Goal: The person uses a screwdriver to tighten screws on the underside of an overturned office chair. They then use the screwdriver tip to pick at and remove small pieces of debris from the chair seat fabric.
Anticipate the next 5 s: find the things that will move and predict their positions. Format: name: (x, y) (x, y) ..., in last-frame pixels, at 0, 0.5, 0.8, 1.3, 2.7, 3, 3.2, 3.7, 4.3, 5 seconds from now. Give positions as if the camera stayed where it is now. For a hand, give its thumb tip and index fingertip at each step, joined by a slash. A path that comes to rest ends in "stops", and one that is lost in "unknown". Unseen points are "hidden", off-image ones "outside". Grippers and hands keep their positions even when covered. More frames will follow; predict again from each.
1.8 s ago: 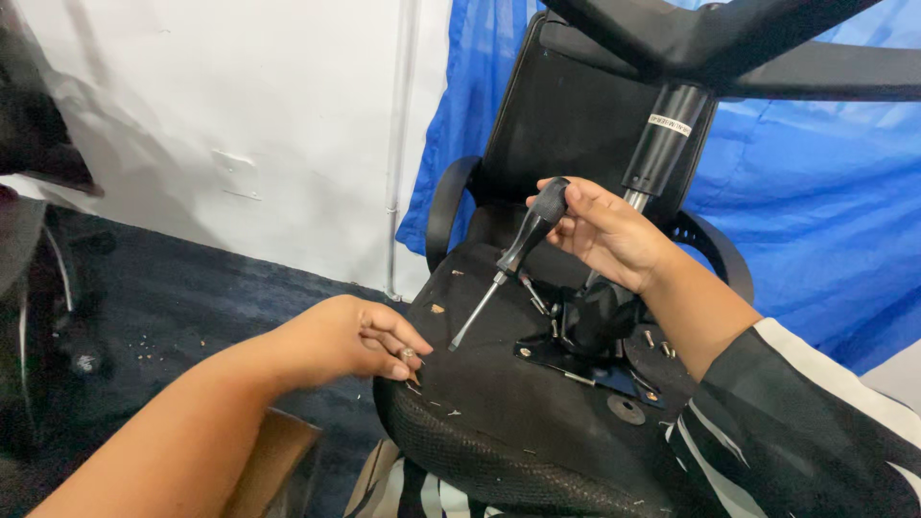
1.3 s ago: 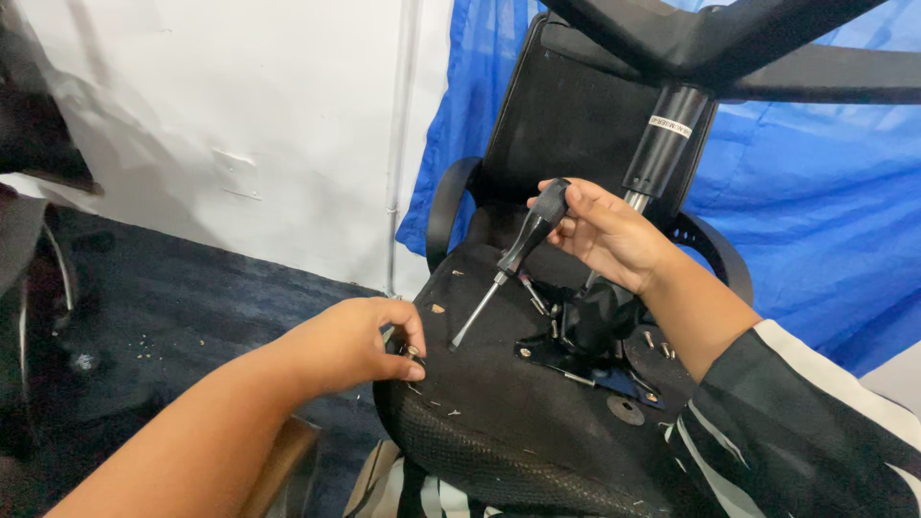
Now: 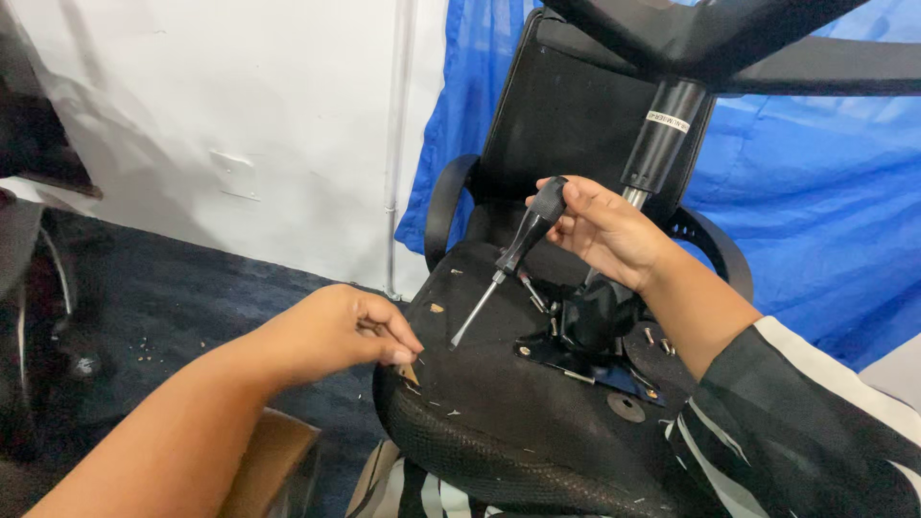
black-handled screwdriver: (514, 253) (513, 253) (513, 253) (512, 254) (497, 255) (496, 252) (492, 250) (496, 256) (460, 234) (433, 229)
left hand: (405, 357)/(412, 354) (407, 354)/(415, 357) (421, 373)/(408, 361) (407, 359)/(417, 356) (412, 352)/(408, 350) (411, 353)/(409, 347) stops
right hand: (571, 185)/(541, 189) (574, 183)/(542, 187) (571, 184)/(542, 186) (571, 185)/(541, 187) (570, 189)/(534, 189) (571, 186)/(535, 190) (567, 189)/(535, 196) (570, 190)/(539, 195) (511, 139)/(503, 117) (440, 140)/(442, 101)

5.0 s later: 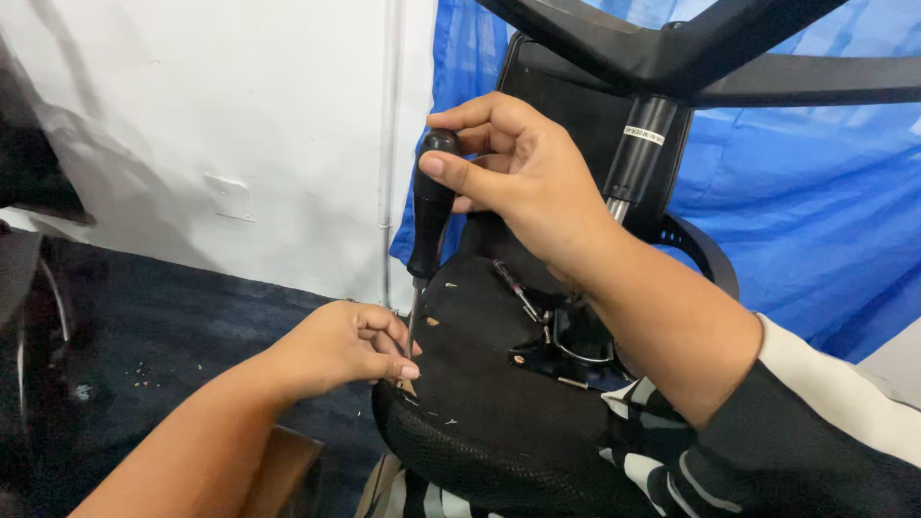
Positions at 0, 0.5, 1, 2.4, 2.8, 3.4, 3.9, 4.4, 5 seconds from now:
black-handled screwdriver: (426, 248) (434, 251) (432, 250) (420, 256) (425, 254) (424, 251) (429, 251) (462, 254) (461, 262)
left hand: (410, 374)/(410, 360) (411, 376)/(407, 367) (411, 372)/(401, 365) (410, 368)/(400, 362) (414, 366)/(405, 357) (426, 365)/(419, 366) (419, 361)/(412, 357) (411, 374)/(410, 368) (408, 369)/(408, 359)
right hand: (429, 164)/(430, 126) (437, 162)/(440, 135) (451, 157)/(450, 123) (425, 192)/(431, 137) (422, 193)/(434, 133) (427, 182)/(423, 125) (446, 181)/(448, 129) (472, 187)/(476, 146) (457, 225)/(479, 163)

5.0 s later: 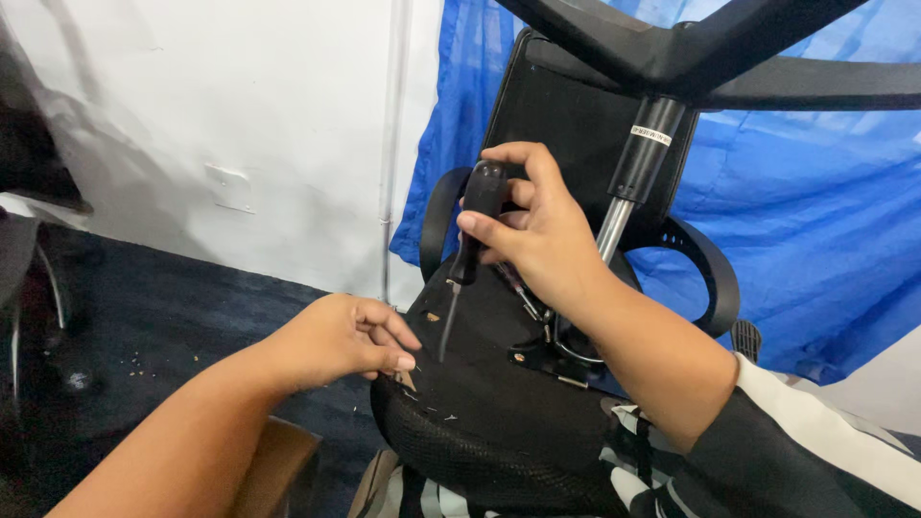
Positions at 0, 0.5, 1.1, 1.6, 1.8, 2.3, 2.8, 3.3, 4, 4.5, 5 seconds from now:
black-handled screwdriver: (466, 256) (470, 234) (471, 246) (469, 252) (468, 255) (470, 257) (470, 259) (471, 263) (466, 256) (463, 244) (455, 244)
right hand: (465, 219)/(488, 157) (499, 172)/(532, 121) (492, 188)/(532, 140) (515, 195)/(530, 140) (583, 220)/(540, 149) (562, 257)/(542, 148) (520, 267)/(550, 151) (499, 274)/(558, 161) (466, 231)/(533, 145) (483, 198)/(518, 133) (501, 171)/(503, 126)

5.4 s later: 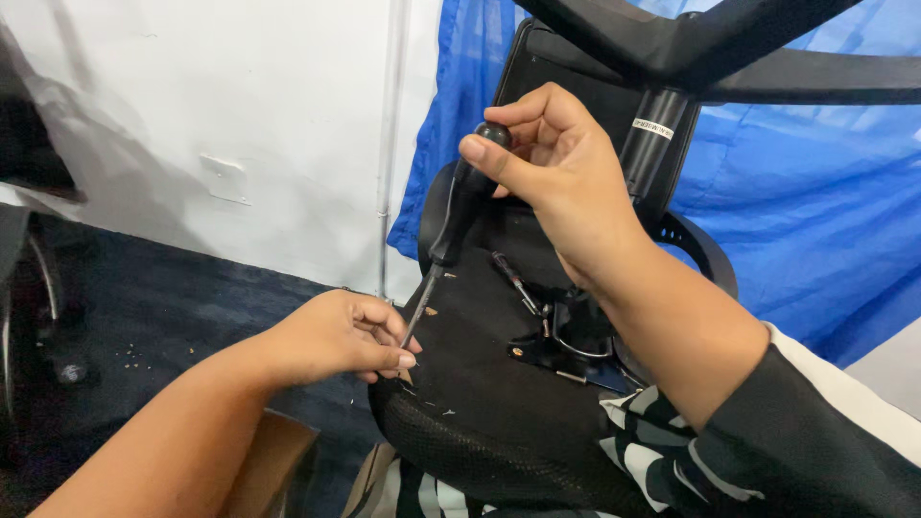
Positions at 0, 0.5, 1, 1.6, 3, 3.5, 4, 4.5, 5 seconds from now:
black-handled screwdriver: (448, 242) (433, 239) (434, 231) (432, 235) (446, 236) (430, 236) (438, 240) (436, 237) (427, 236)
left hand: (409, 359)/(407, 355) (412, 354)/(418, 352) (414, 353)/(428, 349) (414, 358)/(406, 348) (413, 356)/(429, 351) (415, 350)/(425, 359) (408, 357)/(430, 351) (419, 343)/(428, 360) (417, 348)/(420, 365)
right hand: (471, 144)/(485, 122) (453, 127)/(464, 114) (471, 136)/(465, 112) (457, 139)/(441, 99) (491, 107)/(480, 120) (488, 135)/(472, 119) (466, 128)/(479, 129) (469, 124)/(470, 119) (467, 144)/(457, 117)

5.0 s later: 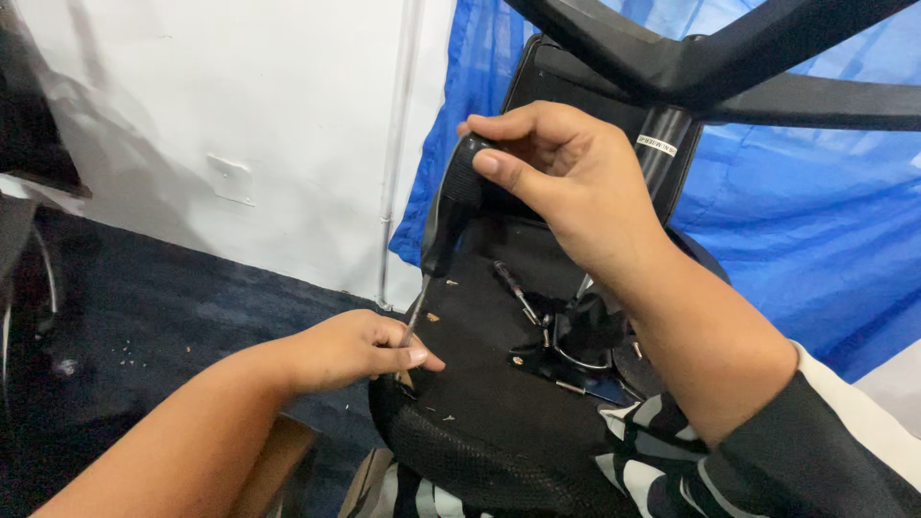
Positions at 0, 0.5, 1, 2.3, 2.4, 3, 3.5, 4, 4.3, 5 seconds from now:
black-handled screwdriver: (439, 248) (448, 253) (442, 249) (509, 231) (525, 226) (538, 274) (535, 277) stops
left hand: (423, 357)/(424, 374) (428, 366)/(428, 376) (426, 360)/(435, 369) (406, 369)/(418, 345) (406, 369)/(417, 346) (405, 379)/(419, 354) (413, 375)/(425, 339) (418, 375)/(429, 343) (411, 374)/(429, 339) (395, 384)/(436, 358)
right hand: (483, 159)/(473, 133) (474, 149)/(474, 135) (497, 162)/(487, 135) (561, 149)/(560, 181) (590, 150)/(583, 186) (586, 208)/(576, 239) (581, 211)/(572, 239) (584, 213)/(575, 238) (583, 213)/(576, 240) (577, 222)/(570, 245)

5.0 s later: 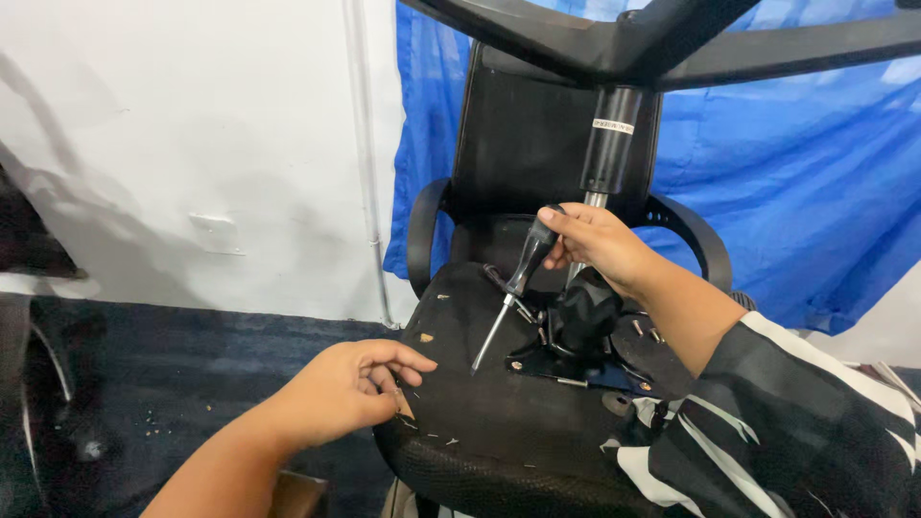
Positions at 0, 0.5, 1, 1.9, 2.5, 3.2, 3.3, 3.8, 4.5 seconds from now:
left hand: (390, 406)/(428, 373) (398, 396)/(416, 366) (404, 402)/(401, 387) (398, 402)/(403, 396) (410, 404)/(393, 390) (410, 403)/(393, 391) (406, 401)/(396, 389) (414, 401)/(393, 389) (383, 406)/(423, 383)

